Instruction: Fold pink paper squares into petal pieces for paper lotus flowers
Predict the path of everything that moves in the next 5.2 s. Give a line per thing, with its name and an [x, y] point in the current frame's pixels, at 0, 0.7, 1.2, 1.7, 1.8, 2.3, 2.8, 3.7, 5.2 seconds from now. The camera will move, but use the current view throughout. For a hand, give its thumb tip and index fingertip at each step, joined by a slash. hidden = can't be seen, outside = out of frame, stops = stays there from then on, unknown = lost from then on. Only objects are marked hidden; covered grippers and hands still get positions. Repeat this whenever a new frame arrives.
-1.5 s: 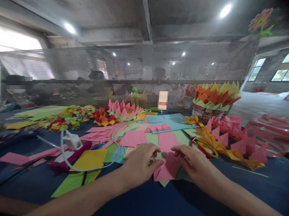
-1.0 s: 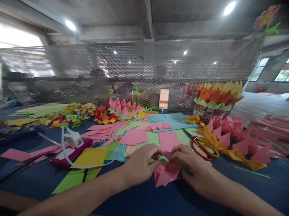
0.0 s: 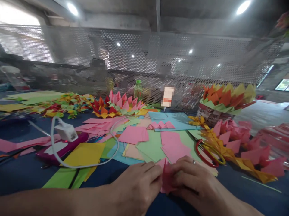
pink folded paper square: [166, 176] [162, 173] [161, 173] [160, 171] [160, 170] [162, 169] [164, 171] [165, 174] [168, 172]
right hand: [173, 188]/[173, 192] [169, 178]/[173, 184] [171, 177]/[175, 182] [170, 177]/[174, 181] [170, 176]/[174, 180] [170, 177]/[174, 181] [172, 176]/[175, 174] [179, 177]/[175, 175] [177, 178]/[174, 183]

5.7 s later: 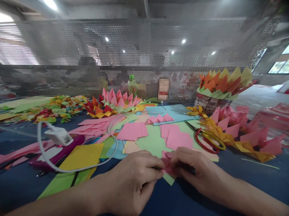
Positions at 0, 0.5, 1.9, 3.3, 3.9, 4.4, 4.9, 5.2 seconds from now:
left hand: [156, 179]/[170, 182] [157, 178]/[171, 180] [168, 189]/[165, 182] [167, 190]/[172, 183] [167, 206]/[176, 198] outside/[176, 196] [174, 214]/[172, 194] outside/[171, 197]
right hand: [180, 169]/[175, 175] [180, 168]/[179, 177] [188, 176]/[183, 185] [182, 171]/[175, 176] [179, 172]/[173, 180] [180, 171]/[176, 182] [180, 174]/[176, 183] [179, 181]/[174, 183]

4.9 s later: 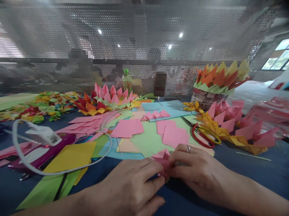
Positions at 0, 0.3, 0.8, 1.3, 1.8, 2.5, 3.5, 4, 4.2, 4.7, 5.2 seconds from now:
pink folded paper square: [164, 161] [164, 161] [165, 163] [166, 161] [166, 163] [165, 155] stops
left hand: [169, 214]/[167, 192] outside/[166, 195] [165, 202]/[169, 190] [176, 209]/[171, 181] [171, 205]/[171, 183] [164, 184]/[169, 166] [163, 184]/[168, 171] [164, 187]/[168, 172] [165, 187]/[168, 172] [165, 186]/[165, 175] [165, 186]/[165, 175]
right hand: [176, 171]/[171, 180] [175, 178]/[170, 180] [181, 175]/[177, 180] [179, 173]/[177, 180] [185, 161]/[163, 157] [178, 164]/[170, 167] [175, 163]/[169, 170] [173, 163]/[167, 166] [175, 163]/[168, 167] [174, 162]/[167, 167] [176, 165]/[170, 172]

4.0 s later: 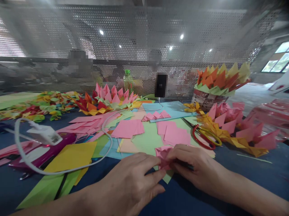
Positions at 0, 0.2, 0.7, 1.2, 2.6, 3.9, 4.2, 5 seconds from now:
left hand: [165, 188]/[169, 173] [166, 188]/[169, 173] [166, 188]/[166, 176] [166, 187]/[165, 176] [169, 195]/[164, 176] [169, 195]/[169, 174] [169, 199]/[172, 173] [170, 196]/[170, 171]
right hand: [174, 165]/[168, 167] [175, 164]/[169, 168] [175, 163]/[168, 168] [177, 166]/[170, 173] [180, 167]/[175, 176] [175, 164]/[170, 168] [175, 165]/[170, 168] [176, 167]/[175, 172]

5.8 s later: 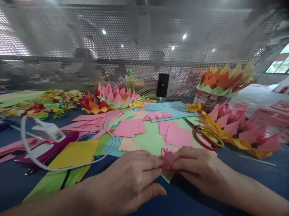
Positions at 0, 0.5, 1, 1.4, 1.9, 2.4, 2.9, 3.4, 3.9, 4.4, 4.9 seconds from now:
pink folded paper square: [168, 160] [169, 159] [169, 159] [168, 159] [169, 159] [168, 159] [169, 160] [170, 161] [172, 162] [172, 169] [169, 165]
left hand: [166, 190]/[167, 174] [165, 187]/[168, 171] [166, 192]/[165, 176] [166, 192]/[164, 177] [167, 193]/[166, 176] [168, 199]/[165, 176] [169, 202]/[164, 176] [170, 199]/[162, 179] [168, 190]/[168, 174] [163, 165]/[167, 158] [162, 165]/[164, 165]
right hand: [178, 168]/[170, 173] [179, 168]/[173, 176] [179, 175]/[176, 180] [180, 174]/[170, 173] [179, 176]/[174, 179] [179, 176]/[176, 180] [182, 176]/[175, 181] [186, 176]/[182, 185] [180, 150]/[174, 153] [179, 156]/[179, 160] [181, 156]/[177, 151]

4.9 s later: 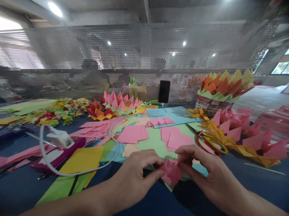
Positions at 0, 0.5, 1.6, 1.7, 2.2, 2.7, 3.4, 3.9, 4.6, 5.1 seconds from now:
pink folded paper square: [171, 172] [168, 173] [163, 167] [163, 167] [163, 168] [163, 168] [165, 168] [169, 169] [170, 171] [168, 171]
left hand: [164, 171]/[166, 172] [159, 172]/[164, 178] [159, 164]/[154, 170] [159, 164]/[156, 166] [161, 168]/[160, 166] [163, 174]/[162, 166] [167, 170]/[169, 169] [166, 171]/[173, 170] [166, 171]/[173, 173] [167, 173]/[166, 176]
right hand: [183, 163]/[178, 158] [182, 170]/[177, 179] [168, 165]/[176, 167] [169, 166]/[172, 163] [173, 168]/[172, 169] [172, 168]/[170, 163] [174, 167]/[173, 172] [173, 169]/[172, 174] [174, 171]/[174, 178] [174, 171]/[173, 179]

